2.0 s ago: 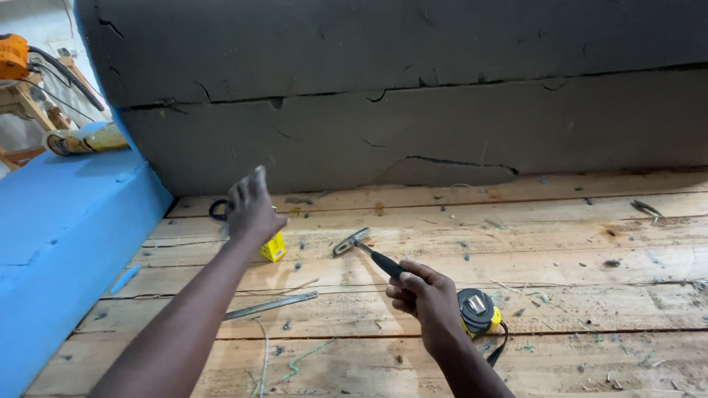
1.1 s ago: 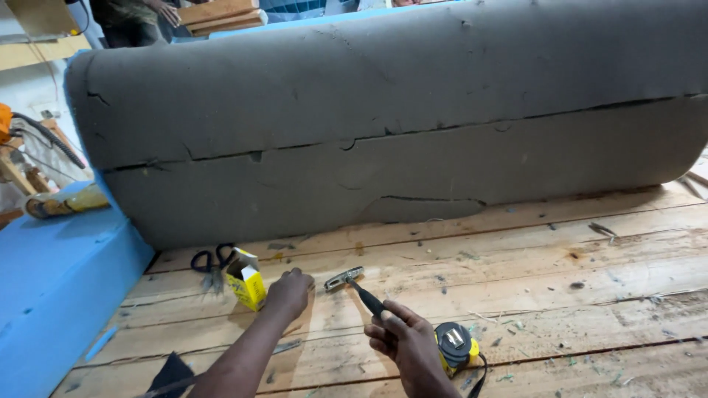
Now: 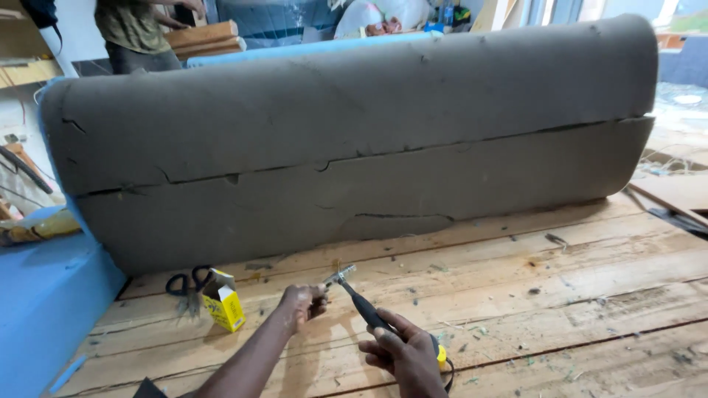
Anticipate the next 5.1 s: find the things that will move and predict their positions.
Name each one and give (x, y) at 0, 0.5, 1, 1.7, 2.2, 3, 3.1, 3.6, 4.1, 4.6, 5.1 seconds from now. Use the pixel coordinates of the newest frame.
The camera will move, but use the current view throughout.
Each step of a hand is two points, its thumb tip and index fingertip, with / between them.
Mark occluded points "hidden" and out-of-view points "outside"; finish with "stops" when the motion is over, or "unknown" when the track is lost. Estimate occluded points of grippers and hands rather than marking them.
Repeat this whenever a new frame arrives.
small hammer with black handle: (361, 304) (403, 293) (412, 347) (476, 314) (456, 334) (435, 341) (430, 334) (426, 323) (423, 333) (388, 368) (386, 355)
left hand: (325, 287)/(327, 290) (360, 269)/(359, 287) (266, 238)/(269, 240) (219, 273)/(214, 273) (237, 265)/(240, 253) (364, 327)/(373, 322) (370, 313)/(375, 322) (376, 314)/(383, 320) (313, 283)/(326, 286) (207, 267)/(213, 269) (215, 285)/(215, 286)
right hand: (377, 330)/(378, 312) (420, 340)/(414, 303) (451, 368)/(441, 344) (522, 345)/(513, 319) (496, 361)/(484, 337) (480, 368)/(464, 346) (476, 363)/(463, 339) (467, 361)/(459, 335) (457, 371)/(443, 344) (428, 396)/(419, 371) (435, 382)/(425, 358)

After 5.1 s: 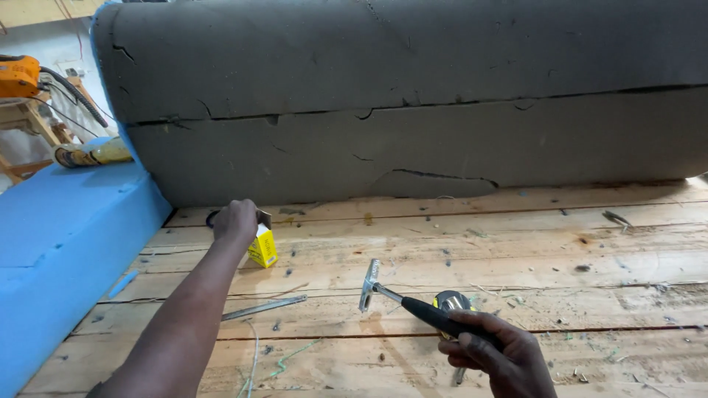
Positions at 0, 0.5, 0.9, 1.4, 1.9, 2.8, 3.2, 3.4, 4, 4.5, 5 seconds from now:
small hammer with black handle: (414, 306) (424, 294) (468, 267) (665, 365) (691, 382) (633, 355) (618, 387) (619, 375) (633, 380) (625, 345) (555, 280)
left hand: (252, 222)/(251, 223) (285, 204)/(290, 204) (392, 235)/(400, 248) (495, 278)/(516, 281) (530, 307)/(534, 307) (502, 314)/(515, 315) (504, 311)/(504, 311) (503, 313)/(500, 310) (506, 314)/(506, 308) (507, 285)/(507, 275) (420, 168)/(412, 172)
right hand: (462, 337)/(454, 315) (475, 328)/(465, 307) (506, 314)/(495, 289) outside/(692, 369) outside outside/(683, 377) outside/(671, 389) outside/(656, 395) outside/(667, 397) outside/(664, 373) (576, 317)/(570, 309)

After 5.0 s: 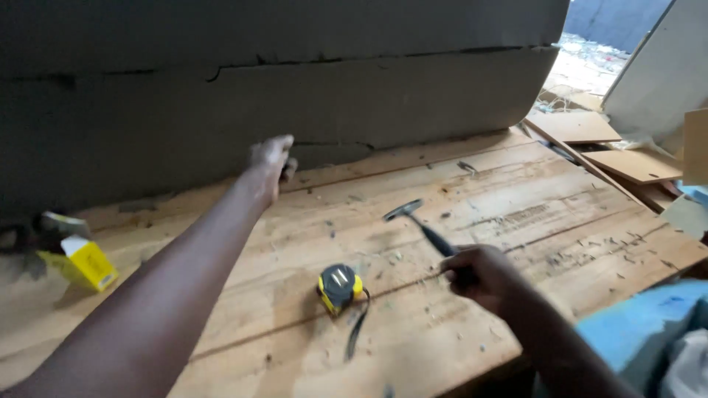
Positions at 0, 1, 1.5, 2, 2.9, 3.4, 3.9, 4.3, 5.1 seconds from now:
small hammer with black handle: (429, 234) (267, 213) hidden hidden outside outside outside (705, 267) (674, 302)
left hand: (291, 139)/(284, 145) (234, 223)/(257, 241) (317, 261)/(323, 274) (506, 241)/(525, 244) (530, 335)/(541, 363) (504, 345)/(515, 375) (531, 350)/(546, 382) (528, 339)/(544, 365) (520, 376)/outside
right hand: (447, 264)/(443, 257) (266, 291)/(298, 251) unknown

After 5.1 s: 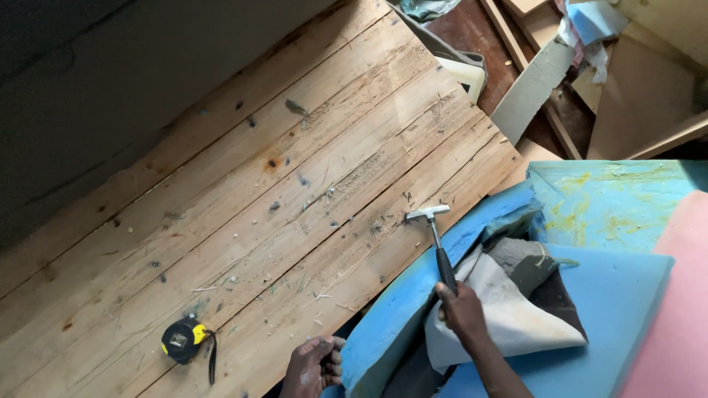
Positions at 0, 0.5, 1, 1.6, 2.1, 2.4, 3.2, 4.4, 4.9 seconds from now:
small hammer with black handle: (439, 250) (430, 253) (447, 239) (432, 248) (420, 256) (423, 238) (407, 264) (404, 270) (361, 316)
bunch of small dark nails: (393, 220) (393, 220) (393, 220) (390, 222) (381, 229) (386, 210) (367, 237) (361, 246) (313, 287)
left hand: (327, 337)/(342, 344) (299, 354)/(312, 364) (289, 366)/(302, 377) (293, 370)/(306, 380) (296, 374)/(310, 381) (299, 374)/(311, 381) (300, 372)/(318, 384) (301, 375)/(316, 389) (261, 342)/(283, 341)
right hand: (437, 284)/(440, 299) (430, 283)/(432, 301) (440, 266)/(439, 283) (435, 278)/(440, 291) (423, 284)/(430, 305) (423, 267)/(429, 286) (412, 293)/(419, 314) (410, 299)/(419, 314) (371, 353)/(374, 370)

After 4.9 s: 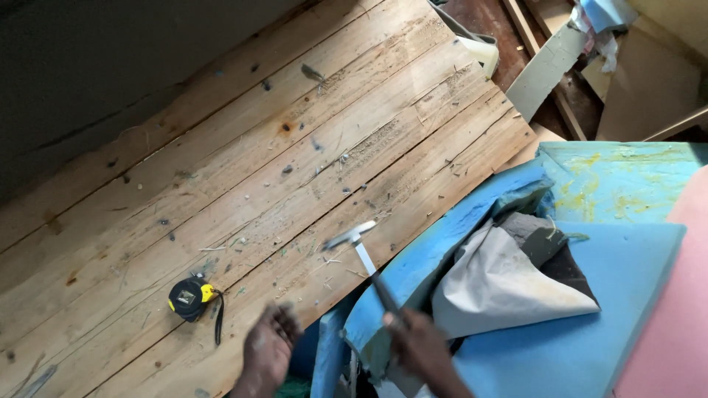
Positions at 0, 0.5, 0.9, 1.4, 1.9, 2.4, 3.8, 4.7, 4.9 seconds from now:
small hammer with black handle: (374, 276) (306, 329) (326, 318) (343, 327) (365, 239) (415, 224) (470, 228) (478, 198) (466, 196)
bunch of small dark nails: (326, 247) (261, 295) hidden hidden hidden hidden hidden hidden hidden
left hand: (270, 304)/(291, 304) (252, 275)/(268, 300) (273, 279)/(282, 286) (286, 293)/(283, 318) (286, 312)/(291, 339) (290, 347)/(291, 380) (334, 287)/(354, 298) (332, 325)/(347, 337) (333, 332)/(347, 346)
right hand: (384, 311)/(386, 331) (313, 365)/(327, 378) (350, 348)/(365, 353) (385, 339)/(388, 343) (379, 270)/(391, 278) (414, 254)/(417, 275) (467, 252)/(458, 264) (472, 220)/(464, 231) (467, 221)/(461, 235)

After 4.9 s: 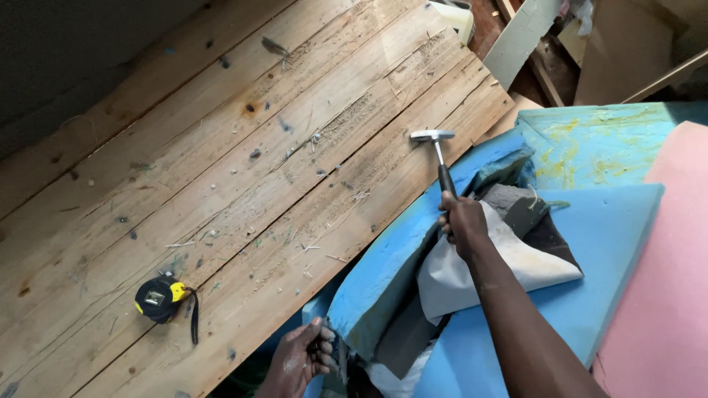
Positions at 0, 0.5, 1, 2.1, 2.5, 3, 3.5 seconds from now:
small hammer with black handle: (442, 169) (450, 168) (471, 157) (454, 104) (505, 126) (460, 132) (432, 148)
bunch of small dark nails: hidden hidden hidden (311, 270) (313, 260) (328, 297) (313, 307)
left hand: (315, 319)/(330, 331) (311, 320)/(325, 332) (317, 314)/(331, 327) (302, 247)/(321, 253) (305, 236)/(325, 245) (321, 273)/(340, 278) (306, 283)/(327, 288)
right hand: (445, 194)/(439, 209) (453, 196)/(450, 210) (473, 183)/(470, 197) (462, 127)/(453, 139) (507, 145)/(495, 157) (475, 156)/(463, 168) (444, 171)/(434, 185)

